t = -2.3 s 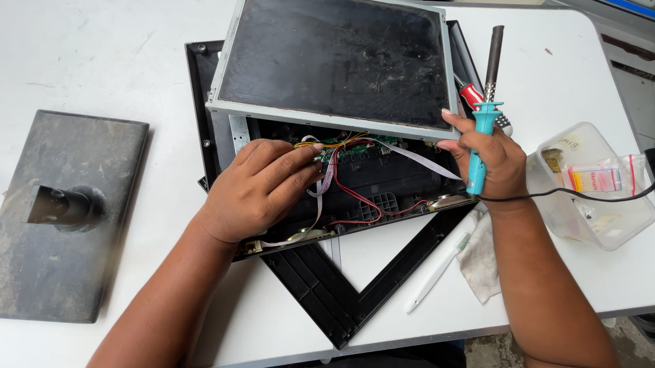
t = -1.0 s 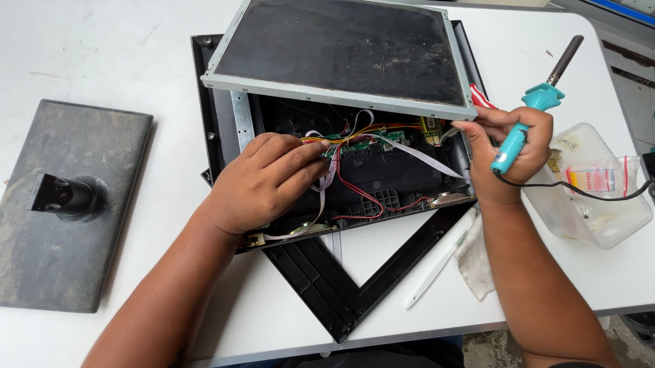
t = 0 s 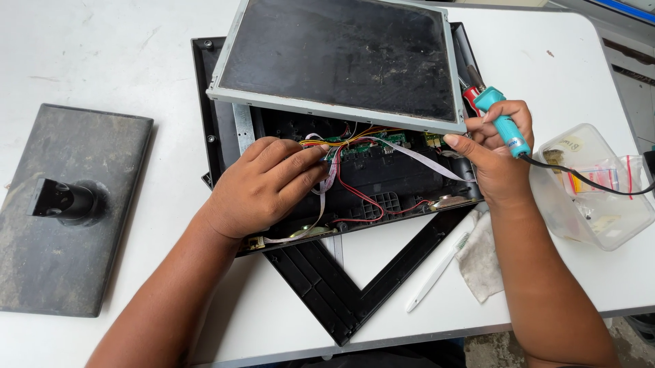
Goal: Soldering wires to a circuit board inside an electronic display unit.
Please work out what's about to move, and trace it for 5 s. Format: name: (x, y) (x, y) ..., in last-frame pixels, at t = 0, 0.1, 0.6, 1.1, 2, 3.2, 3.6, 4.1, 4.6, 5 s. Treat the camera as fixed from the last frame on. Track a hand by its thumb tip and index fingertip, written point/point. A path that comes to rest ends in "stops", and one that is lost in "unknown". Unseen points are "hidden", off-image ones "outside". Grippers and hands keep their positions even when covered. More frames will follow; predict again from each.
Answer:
turquoise soldering iron: (492, 104) (486, 105) (470, 110) (472, 114) (456, 143) (502, 162) (494, 157) (502, 161) (504, 165) (494, 169)
small spool of solder wire: hidden hidden hidden (189, 110) (270, 147) (370, 158) (381, 175) (386, 189) stops
left hand: (318, 171)/(321, 168) (319, 172)/(320, 169) (303, 155)/(303, 146) (167, 107)/(173, 95) (267, 143)/(269, 134) (385, 149)/(382, 152) (389, 165)/(388, 168) (402, 189)/(404, 180) stops
right hand: (448, 140)/(488, 121) (444, 145)/(480, 123) (434, 153)/(462, 134) (452, 124)/(461, 133) (471, 162)/(473, 141) (563, 117)/(516, 154) (546, 114)/(511, 151) (547, 116)/(520, 151) (541, 119)/(519, 152) (525, 122)/(503, 156)

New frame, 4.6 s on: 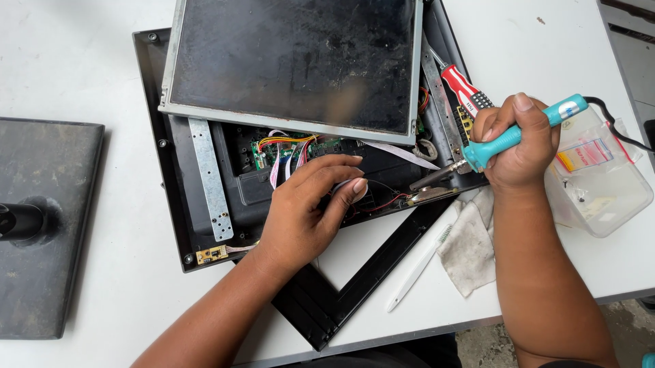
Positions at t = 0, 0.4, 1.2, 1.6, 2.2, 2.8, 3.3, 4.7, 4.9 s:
turquoise soldering iron: (483, 152) (471, 157) (471, 160) (471, 161) (472, 163) (507, 126) (507, 117) (492, 123) (491, 124)
small spool of solder wire: (350, 189) (347, 193) (344, 190) (340, 185) (336, 176) (330, 174) (323, 141) hidden hidden
left hand: (358, 185)/(361, 177) (361, 188)/(363, 179) (358, 185)/(360, 178) (352, 180)/(354, 175) (340, 165)/(344, 173) (329, 161)/(333, 161) (322, 132)/(312, 127) (432, 74)/(439, 63) (436, 80)/(443, 69)
right hand: (520, 99)/(499, 137) (502, 104)/(481, 143) (501, 109)/(481, 146) (500, 114)/(482, 148) (500, 118)/(483, 149) (578, 96)/(536, 123) (576, 94)/(531, 118) (546, 102)/(512, 120) (547, 103)/(512, 120)

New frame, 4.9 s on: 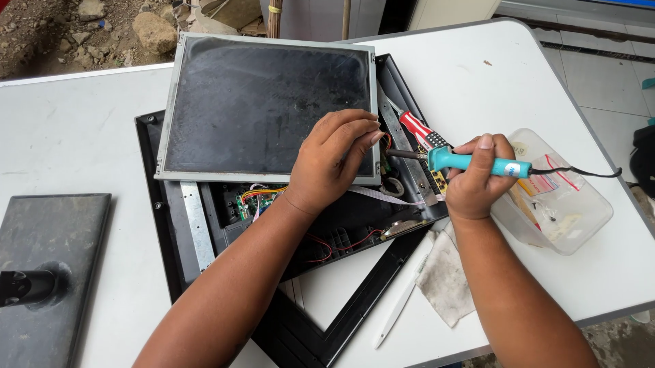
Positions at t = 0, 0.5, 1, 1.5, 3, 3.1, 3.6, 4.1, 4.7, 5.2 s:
left hand: (377, 133)/(380, 124) (376, 133)/(377, 127) (375, 135)/(377, 128) (375, 139)/(378, 133) (374, 140)/(378, 135) (372, 136)/(377, 131) (367, 136)/(370, 130) stops
right hand: (489, 138)/(464, 155) (479, 135)/(460, 156) (477, 135)/(456, 158) (489, 140)/(470, 161) (473, 134)/(458, 156) (472, 134)/(459, 156) (495, 141)/(478, 161) (493, 140)/(479, 161) (481, 135)/(465, 160) (479, 135)/(465, 158)

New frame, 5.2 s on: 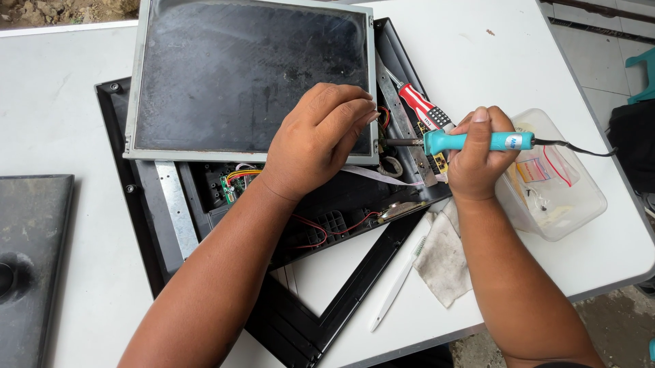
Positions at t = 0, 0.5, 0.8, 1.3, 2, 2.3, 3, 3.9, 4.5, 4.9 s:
left hand: (370, 112)/(374, 108) (370, 113)/(375, 109) (369, 112)/(374, 109) (370, 113)/(374, 110) (365, 114)/(367, 109) (366, 114)/(368, 109) (367, 115)/(369, 110) (361, 106)/(361, 104) stops
right hand: (485, 110)/(469, 136) (485, 110)/(470, 136) (490, 112)/(473, 136) (488, 111)/(472, 135) (497, 115)/(477, 138) (491, 113)/(469, 138) (485, 111)/(465, 136) (499, 116)/(479, 138) (492, 116)/(470, 138) (488, 116)/(470, 140)

